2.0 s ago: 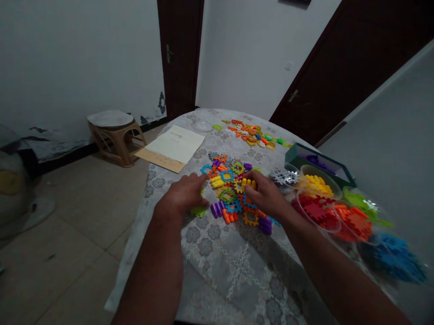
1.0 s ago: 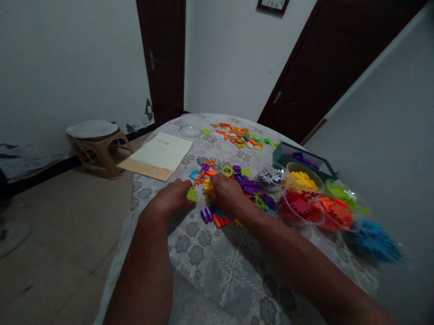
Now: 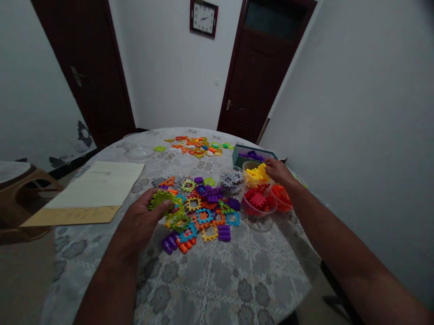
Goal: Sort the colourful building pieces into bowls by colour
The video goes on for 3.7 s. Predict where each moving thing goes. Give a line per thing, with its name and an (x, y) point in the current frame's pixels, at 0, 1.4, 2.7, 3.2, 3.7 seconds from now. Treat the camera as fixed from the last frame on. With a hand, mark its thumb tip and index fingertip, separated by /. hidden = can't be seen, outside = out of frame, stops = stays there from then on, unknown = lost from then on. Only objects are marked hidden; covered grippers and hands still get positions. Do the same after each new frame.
lime green toothed piece: (161, 200) (223, 197) hidden hidden hidden
left hand: (171, 200)/(168, 198) (183, 207)/(187, 198) (168, 198)/(165, 197) (173, 220)/(179, 208) (177, 234)/(187, 224)
right hand: (268, 167)/(265, 161) (201, 218)/(196, 220) unknown

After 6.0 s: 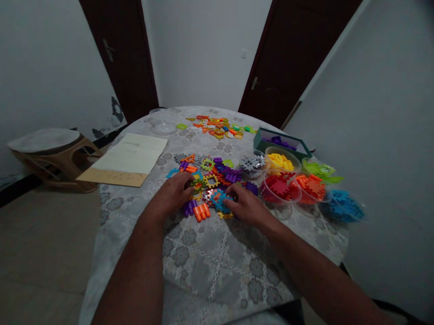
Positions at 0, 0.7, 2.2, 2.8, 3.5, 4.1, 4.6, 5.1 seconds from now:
blue square frame piece: (222, 201) (245, 209) (350, 199) hidden hidden hidden hidden hidden
blue square frame piece: (250, 202) (250, 202) (250, 202) (252, 203) (307, 193) hidden hidden hidden
right hand: (226, 201)/(225, 196) (248, 206)/(242, 196) (367, 196)/(367, 191) (254, 213)/(248, 205) (313, 203)/(308, 199) unknown

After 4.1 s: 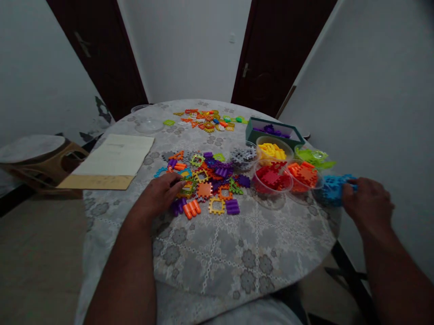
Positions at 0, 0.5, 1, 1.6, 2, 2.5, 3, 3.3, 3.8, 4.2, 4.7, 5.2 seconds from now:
purple ribbed piece: (233, 207) (233, 207) (230, 207) (227, 205) (236, 184) (234, 185) (232, 185) (236, 192) (214, 237) (251, 209) (242, 197) (313, 153)
green triangle piece: (235, 187) (235, 187) (235, 187) (235, 187) (235, 187) (235, 187) (235, 187) (235, 187) (205, 244) (233, 200) (225, 190) (291, 146)
left hand: (185, 183)/(182, 189) (185, 183)/(181, 188) (186, 183)/(188, 176) (183, 184)/(185, 178) (178, 185)/(183, 177) (178, 185)/(181, 178) (179, 184)/(181, 177) (179, 185)/(183, 177) (179, 184)/(181, 175) (194, 180)/(190, 174) (224, 189)/(218, 190) (184, 160)/(182, 160)

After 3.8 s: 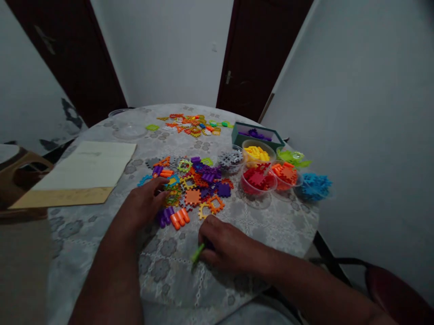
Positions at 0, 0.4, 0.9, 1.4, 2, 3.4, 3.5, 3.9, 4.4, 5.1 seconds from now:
purple ribbed piece: (207, 245) (242, 212) (233, 200) (295, 154) hidden hidden hidden hidden hidden hidden
green triangle piece: (197, 254) (225, 204) (218, 195) (278, 149) (281, 153) hidden hidden hidden hidden hidden
stack of blue, yellow and grey pieces: hidden hidden hidden hidden hidden (175, 182) (178, 182) (184, 180) (188, 178) (192, 181)
left hand: (167, 193)/(169, 183) (184, 187)/(179, 181) (215, 194)/(209, 195) (172, 167)/(169, 168) (163, 175)/(160, 171) (183, 181)/(177, 172) (187, 180)/(181, 173) (193, 179)/(188, 177) (200, 178)/(194, 176) (207, 183)/(196, 175)
right hand: (206, 255)/(202, 248) (227, 211)/(228, 216) (220, 202)/(216, 201) (284, 156)/(282, 155) (289, 151)/(286, 150) (190, 212)/(191, 187) (190, 211)/(192, 187) (191, 207)/(193, 184) (197, 199)/(197, 184) (196, 200)/(198, 186)

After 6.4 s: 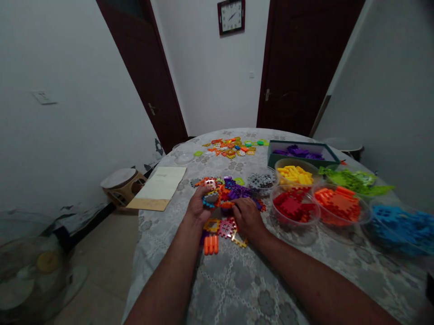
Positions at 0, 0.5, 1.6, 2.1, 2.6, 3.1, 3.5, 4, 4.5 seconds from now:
orange solid toothed square: (227, 205) (234, 204) (329, 192) (328, 191) (326, 195) hidden hidden hidden hidden
stack of blue, yellow and grey pieces: (211, 200) (213, 199) (221, 202) (223, 204) (223, 203) (223, 202) (229, 209) (232, 211) (229, 205)
dark orange toothed frame: hidden hidden (223, 186) (225, 188) (226, 188) (228, 191) (234, 195) (239, 198) (264, 181)
left hand: (212, 188)/(209, 188) (212, 188)/(211, 186) (225, 194)/(222, 189) (228, 195)/(225, 190) (228, 195)/(225, 189) (230, 196)/(227, 190) (236, 202)/(236, 191) stops
right hand: (235, 206)/(230, 205) (239, 200)/(239, 198) (342, 182)/(340, 182) (350, 181)/(344, 175) (333, 184)/(330, 182) (297, 178)/(292, 169) (247, 206)/(236, 200) (248, 203)/(243, 200) (275, 188)/(271, 181)

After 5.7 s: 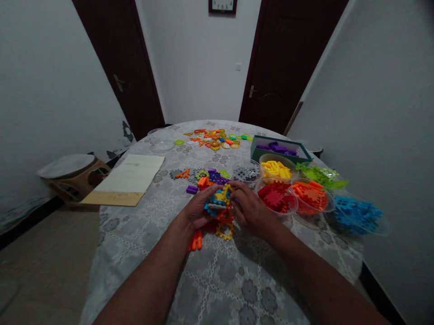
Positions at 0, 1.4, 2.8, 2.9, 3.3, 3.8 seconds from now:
grey toothed piece: hidden hidden (254, 183) (254, 181) (259, 178) (250, 171)
small yellow gear piece: (224, 193) (218, 198) (233, 182) stops
left hand: (219, 187)/(224, 189) (221, 199)/(224, 189) (220, 196)/(221, 180) (219, 196)/(221, 181) (220, 196)/(222, 181) (220, 196)/(223, 184)
right hand: (234, 203)/(228, 202) (234, 201)/(225, 200) (261, 179)/(258, 177) (263, 178)/(260, 175) (268, 176)/(265, 173) (266, 172)/(263, 165)

